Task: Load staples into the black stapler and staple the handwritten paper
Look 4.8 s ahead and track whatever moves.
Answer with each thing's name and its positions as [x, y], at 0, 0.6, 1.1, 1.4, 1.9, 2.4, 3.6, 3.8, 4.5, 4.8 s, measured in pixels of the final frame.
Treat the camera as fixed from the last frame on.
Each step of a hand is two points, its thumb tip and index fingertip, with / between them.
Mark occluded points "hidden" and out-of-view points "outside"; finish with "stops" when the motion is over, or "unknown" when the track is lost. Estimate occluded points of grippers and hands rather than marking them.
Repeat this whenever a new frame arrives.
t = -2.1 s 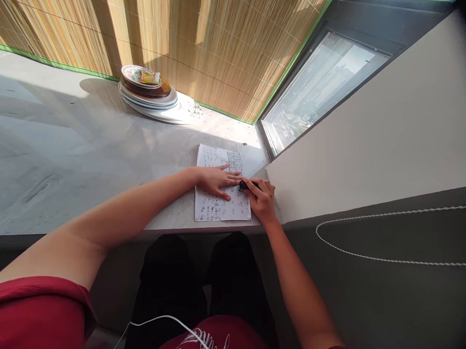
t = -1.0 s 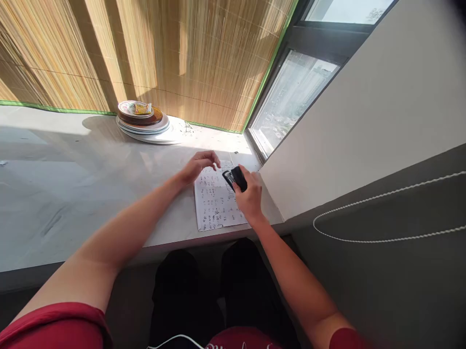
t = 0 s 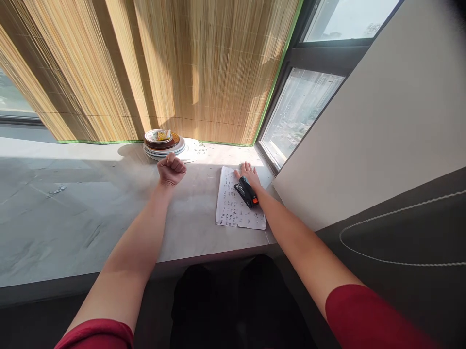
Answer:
black stapler: [246, 193] [191, 201] [233, 200] [230, 199] stops
handwritten paper: [240, 201] [185, 214] [227, 210] [224, 209] [227, 208] [227, 213] [233, 216] stops
left hand: [174, 154]/[167, 166] [135, 153]/[137, 165] [188, 169]/[184, 171] [202, 189]/[207, 183] [209, 203]/[206, 193] [208, 204]/[206, 197] [213, 206]/[210, 196] [216, 208]/[209, 195] [215, 207]/[207, 195] [217, 207]/[207, 191]
right hand: [234, 171]/[242, 163] [179, 176]/[188, 163] [220, 175]/[227, 166] [218, 174]/[224, 165] [226, 183]/[223, 177] [238, 190]/[233, 185] [235, 199]/[230, 192] [241, 192]/[237, 191] [245, 188]/[245, 196] [233, 200]/[230, 193]

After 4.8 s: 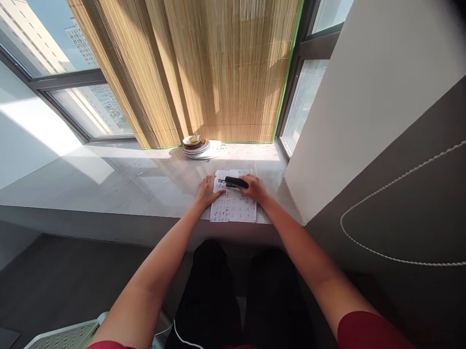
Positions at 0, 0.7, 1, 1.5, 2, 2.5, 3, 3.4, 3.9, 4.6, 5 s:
strip of staples: hidden hidden hidden hidden [208, 159] [208, 159] [210, 162] [211, 165] [213, 168] [224, 178] [224, 179]
left hand: [224, 189]/[218, 177] [207, 180]/[211, 180] [218, 183]/[216, 179] [225, 194]/[227, 184] [221, 187]/[221, 188] [223, 189]/[219, 194] [207, 173]/[208, 177] [210, 165]/[212, 162] [214, 168]/[216, 168] [226, 181]/[227, 179] [226, 183]/[228, 181]
right hand: [238, 185]/[236, 179] [236, 185]/[231, 179] [234, 184]/[235, 176] [225, 196]/[218, 196] [241, 175]/[238, 175] [261, 166]/[259, 166] [262, 161]/[260, 163] [259, 162]/[258, 164] [246, 165]/[251, 170] [233, 182]/[236, 174] [233, 181]/[236, 175]

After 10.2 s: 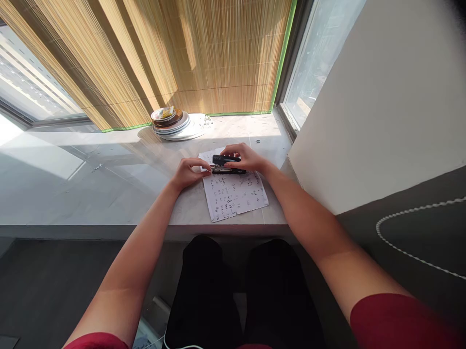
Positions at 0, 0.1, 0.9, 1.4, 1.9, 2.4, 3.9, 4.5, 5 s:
black stapler: [228, 164] [228, 164] [230, 152] [227, 159] [226, 158] [225, 159] [227, 156] [222, 161] [220, 163]
left hand: [212, 172]/[211, 171] [212, 172]/[211, 171] [205, 171]/[210, 171] [203, 160]/[206, 159] [206, 161]/[208, 159] [210, 165]/[207, 161] [208, 165]/[207, 163] [211, 168]/[210, 169] [212, 167]/[209, 168]
right hand: [225, 165]/[221, 160] [225, 166]/[221, 160] [228, 152]/[226, 147] [226, 158]/[222, 154] [226, 159]/[221, 155] [226, 160]/[221, 156] [228, 154]/[221, 151] [224, 158]/[216, 157] [222, 160]/[213, 158]

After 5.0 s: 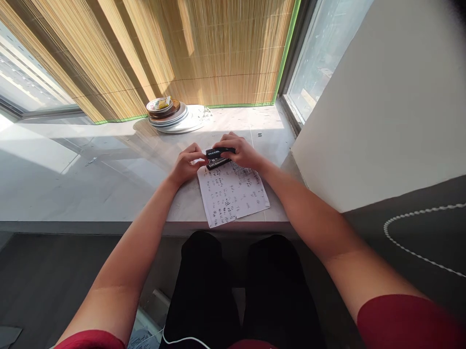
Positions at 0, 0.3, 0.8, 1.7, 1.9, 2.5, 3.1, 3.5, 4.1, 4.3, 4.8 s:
black stapler: [220, 157] [219, 157] [222, 154] [242, 135] [239, 138] [234, 146] [228, 152] [224, 154] stops
handwritten paper: [232, 190] [232, 190] [232, 190] [207, 168] [201, 166] [192, 166] stops
left hand: [211, 161]/[208, 162] [213, 160]/[203, 160] [211, 158]/[205, 155] [211, 160]/[215, 154] [215, 161]/[212, 153] [219, 163]/[220, 151] [224, 166]/[223, 152] [224, 164]/[219, 149] [224, 165]/[220, 149] [224, 165]/[220, 148] [224, 165]/[211, 145]
right hand: [221, 154]/[212, 152] [221, 155]/[212, 153] [223, 149]/[213, 146] [247, 131]/[241, 130] [243, 135]/[237, 134] [236, 142]/[228, 140] [229, 148]/[218, 146] [221, 157]/[208, 150] [222, 156]/[208, 152] stops

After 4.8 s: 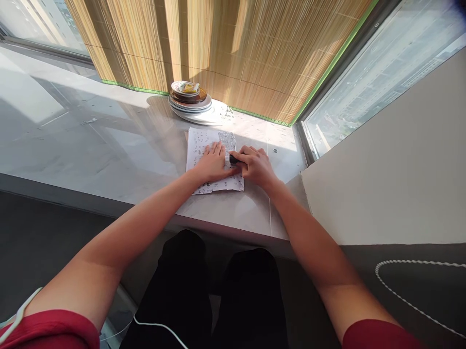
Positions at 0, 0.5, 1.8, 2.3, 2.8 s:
black stapler: [238, 160] [254, 149] [218, 148] [262, 167] [243, 169]
handwritten paper: [215, 162] [217, 166] [215, 169] [251, 187] [237, 180]
left hand: [239, 169]/[228, 146] [234, 165]/[232, 148] [161, 151]/[145, 143] stops
right hand: [238, 160]/[229, 154] [252, 154]/[256, 149] [218, 155]/[219, 141] [264, 165]/[267, 157] [241, 147]/[247, 141]

